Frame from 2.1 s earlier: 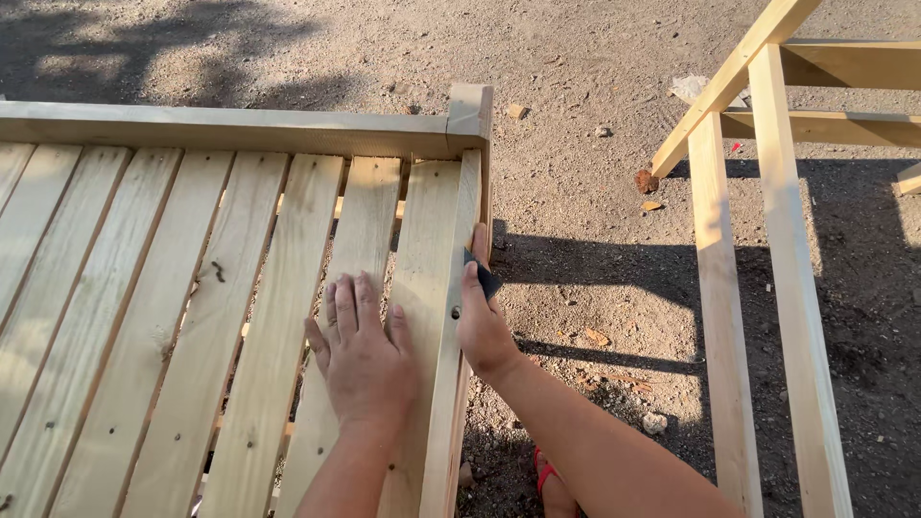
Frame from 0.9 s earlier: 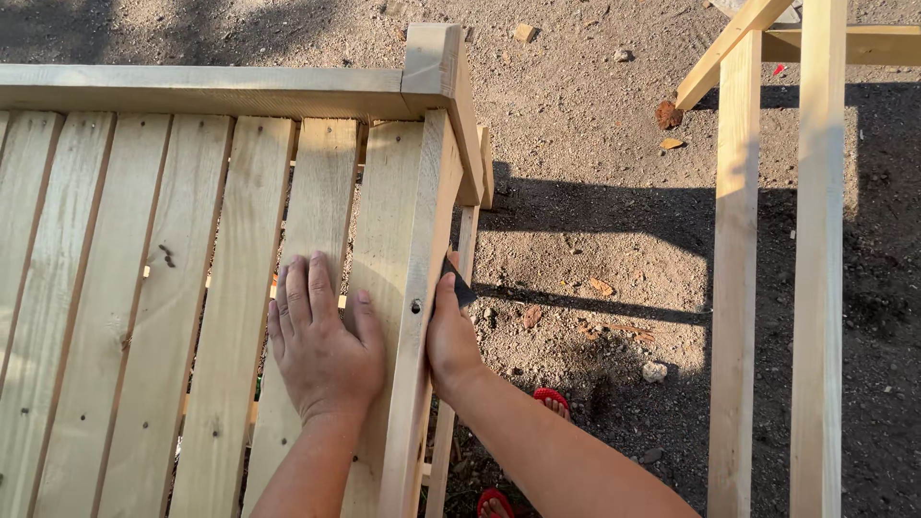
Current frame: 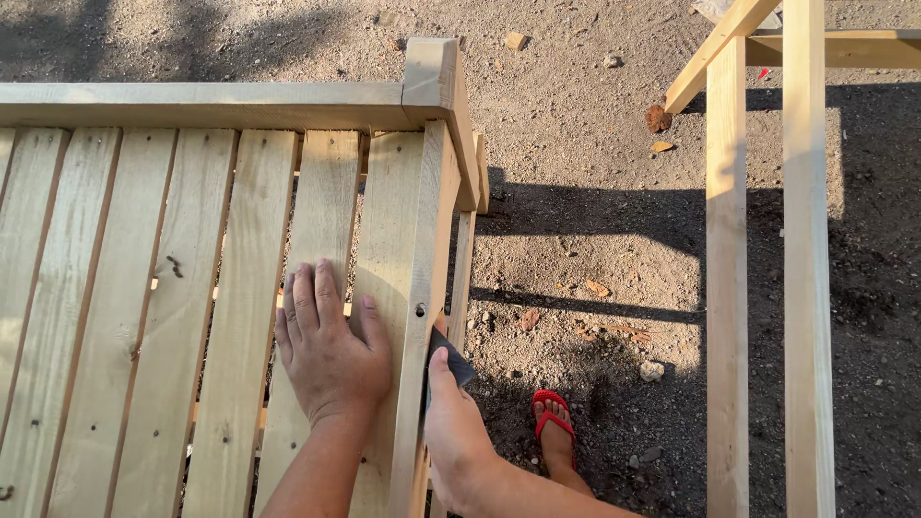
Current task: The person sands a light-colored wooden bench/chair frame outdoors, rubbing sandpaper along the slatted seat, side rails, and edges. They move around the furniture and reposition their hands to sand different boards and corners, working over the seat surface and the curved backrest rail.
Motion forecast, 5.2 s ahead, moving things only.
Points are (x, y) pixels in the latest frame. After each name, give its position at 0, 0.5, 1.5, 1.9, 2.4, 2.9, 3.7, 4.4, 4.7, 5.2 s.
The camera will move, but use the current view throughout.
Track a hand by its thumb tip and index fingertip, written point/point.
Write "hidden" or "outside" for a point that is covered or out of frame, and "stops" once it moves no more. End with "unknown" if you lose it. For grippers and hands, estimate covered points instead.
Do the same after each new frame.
folded black and tan sandpaper: (452, 361) (452, 348) (472, 267) (475, 275) (469, 248) (467, 253) (458, 371) (454, 329) (458, 377) (443, 384)
right hand: (442, 346)/(411, 350) (442, 329)/(432, 309) (459, 256)/(421, 267) (464, 271)/(433, 271) (458, 242)/(429, 237) (455, 245)/(427, 249) (453, 351)/(429, 354) (454, 306)/(418, 313) (449, 369)/(427, 362) (425, 378)/(442, 320)

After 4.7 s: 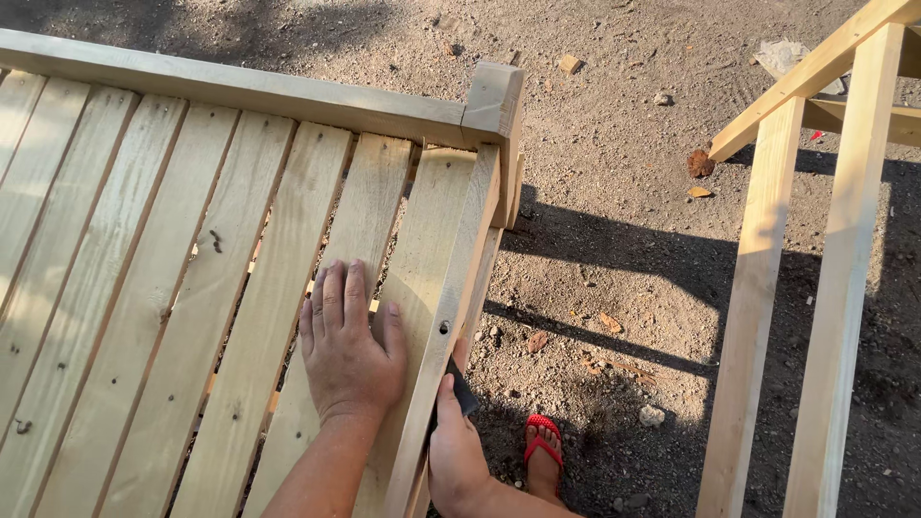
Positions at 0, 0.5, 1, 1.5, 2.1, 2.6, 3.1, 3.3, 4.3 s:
folded black and tan sandpaper: (459, 390) (446, 398) (461, 269) outside outside (398, 512) outside outside (404, 365)
left hand: (390, 307)/(352, 262) (397, 301)/(358, 258) (386, 303)/(386, 256) outside/(367, 497) outside (428, 457)/(395, 424) outside outside (413, 344)/(390, 368)
right hand: (452, 381)/(431, 369) (429, 389)/(455, 334) (426, 337)/(421, 280) outside (448, 499)/(423, 447) (498, 372)/(473, 319) (381, 426)/(326, 412) (357, 432)/(304, 424) (336, 437)/(333, 464)

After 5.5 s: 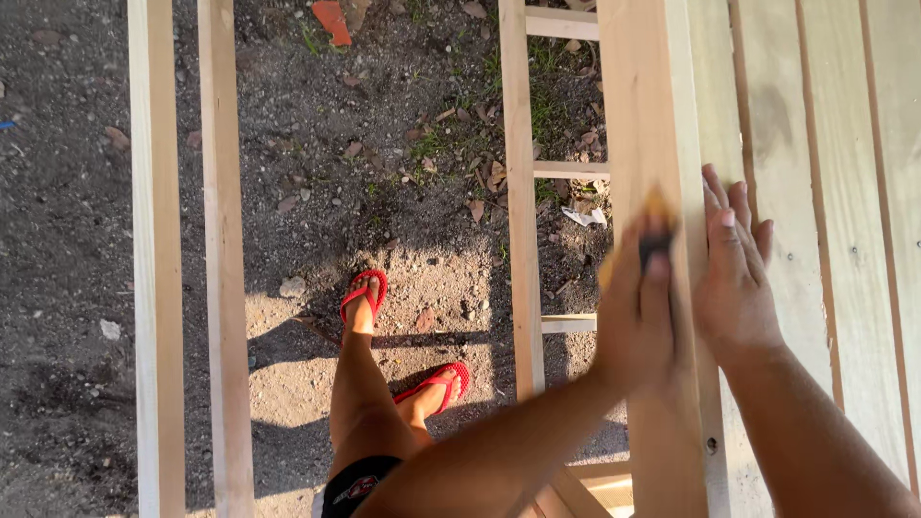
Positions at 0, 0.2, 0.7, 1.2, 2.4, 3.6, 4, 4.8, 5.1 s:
folded black and tan sandpaper: (651, 237) (659, 273) (653, 162) (667, 166) (703, 325) (611, 253) (600, 10) (620, 107) outside
left hand: (651, 274)/(644, 233) (666, 318)/(643, 263) (659, 194)/(660, 159) (663, 203)/(653, 166) (704, 360)/(708, 307) (616, 274)/(644, 286) (609, 22)/(621, 47) (626, 118)/(628, 97) (620, 6)/outside
right hand: (723, 216)/(703, 179) (736, 213)/(707, 178) (782, 221)/(709, 189) (771, 242)/(695, 207) (881, 470)/(793, 377) (689, 258)/(699, 205) (669, 134)/(692, 82) (672, 167)/(698, 109) (671, 166)/(696, 112)

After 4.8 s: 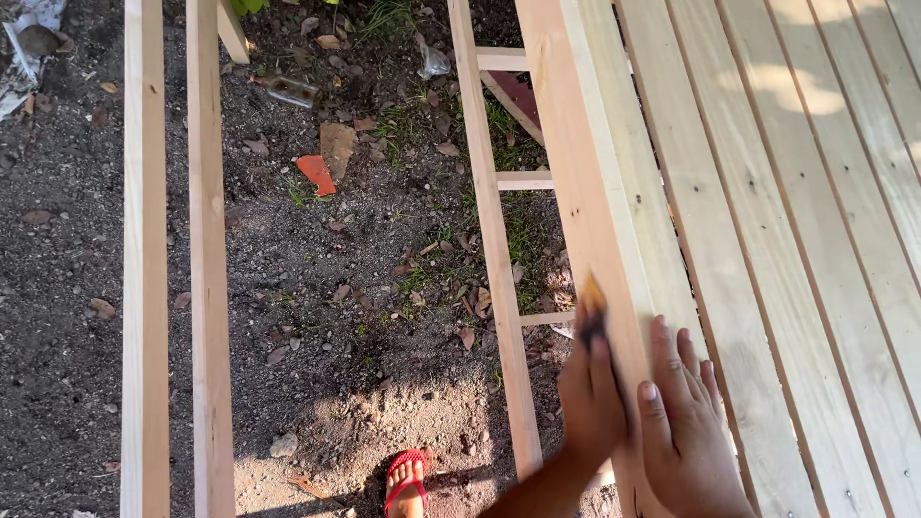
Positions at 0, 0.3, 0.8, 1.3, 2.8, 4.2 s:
folded black and tan sandpaper: (591, 315) (573, 190) (617, 170) (623, 306) (544, 108) (578, 25)
left hand: (599, 332)/(597, 301) (578, 220)/(572, 198) (617, 197)/(614, 161) (635, 335)/(626, 288) (552, 123)/(560, 131) (564, 21)/(575, 1)
right hand: (650, 387)/(664, 325) (648, 386)/(663, 327) (657, 381)/(672, 322) (710, 358)/(693, 299) (617, 164)/(635, 114) (650, 180)/(683, 151)

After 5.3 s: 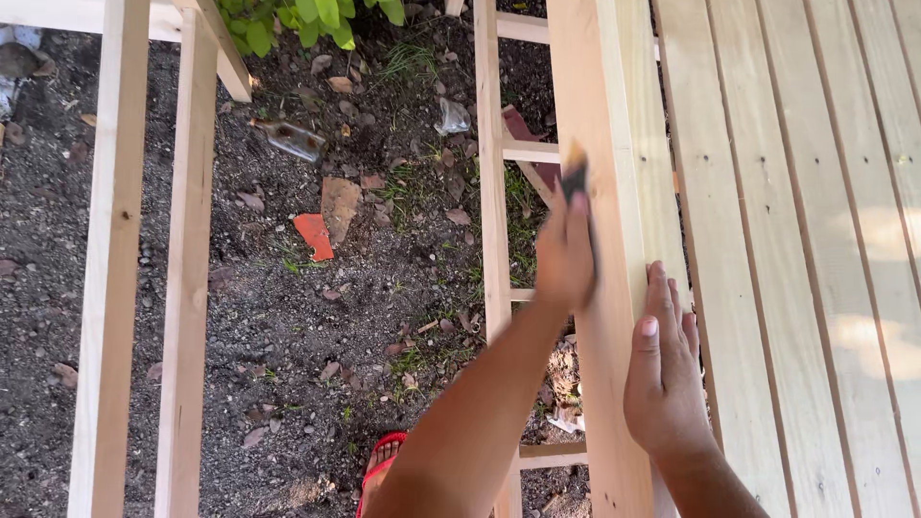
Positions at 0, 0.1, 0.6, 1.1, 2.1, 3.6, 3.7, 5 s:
folded black and tan sandpaper: (574, 173) (583, 256) (580, 295) (581, 250) (598, 217) (568, 167) (565, 133) (606, 27)
left hand: (583, 203)/(589, 192) (589, 283)/(585, 252) (582, 325)/(587, 299) (583, 273)/(594, 260) (606, 186)/(628, 181) (571, 169)/(581, 169) (569, 144)/(584, 152) (604, 38)/(600, 9)
right hand: (650, 320)/(661, 271) (648, 320)/(661, 270) (643, 319)/(660, 271) (640, 315)/(657, 266) (749, 133)/(697, 127) (657, 138)/(641, 127) (658, 139)/(641, 127) (648, 165)/(638, 148)

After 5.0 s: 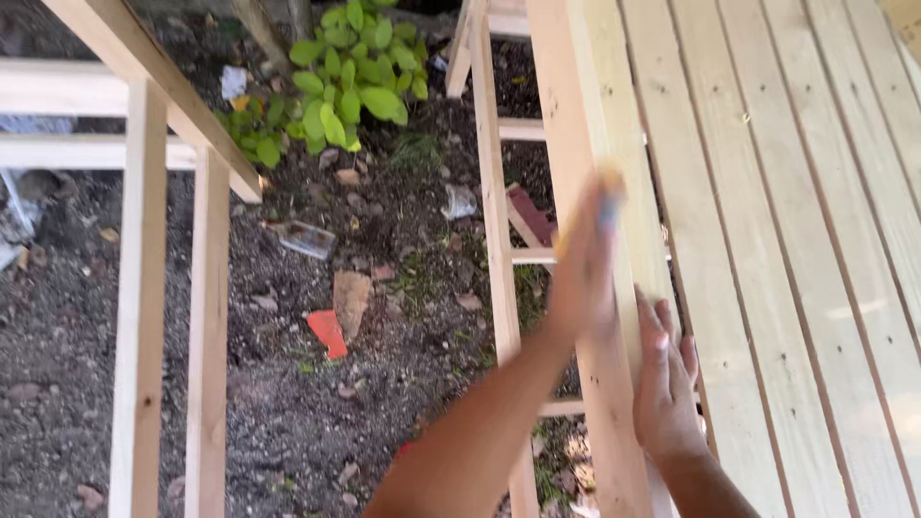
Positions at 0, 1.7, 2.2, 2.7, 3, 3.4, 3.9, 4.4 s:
folded black and tan sandpaper: (604, 204) outside (550, 65) (560, 71) (549, 18) (567, 155) (572, 210) (570, 212)
left hand: (603, 222)/(597, 181) (582, 15)/outside (565, 98)/(585, 68) (573, 75)/(583, 60) (549, 47)/(557, 64) (567, 180)/(568, 169) (568, 210)/(568, 189) (567, 212)/(565, 186)
right hand: (655, 337)/(644, 299) (686, 138)/(662, 135) (638, 154)/(633, 133) (627, 152)/(624, 129) (639, 141)/(623, 123) (626, 177)/(615, 156) (633, 166)/(621, 148) (632, 169)/(621, 152)

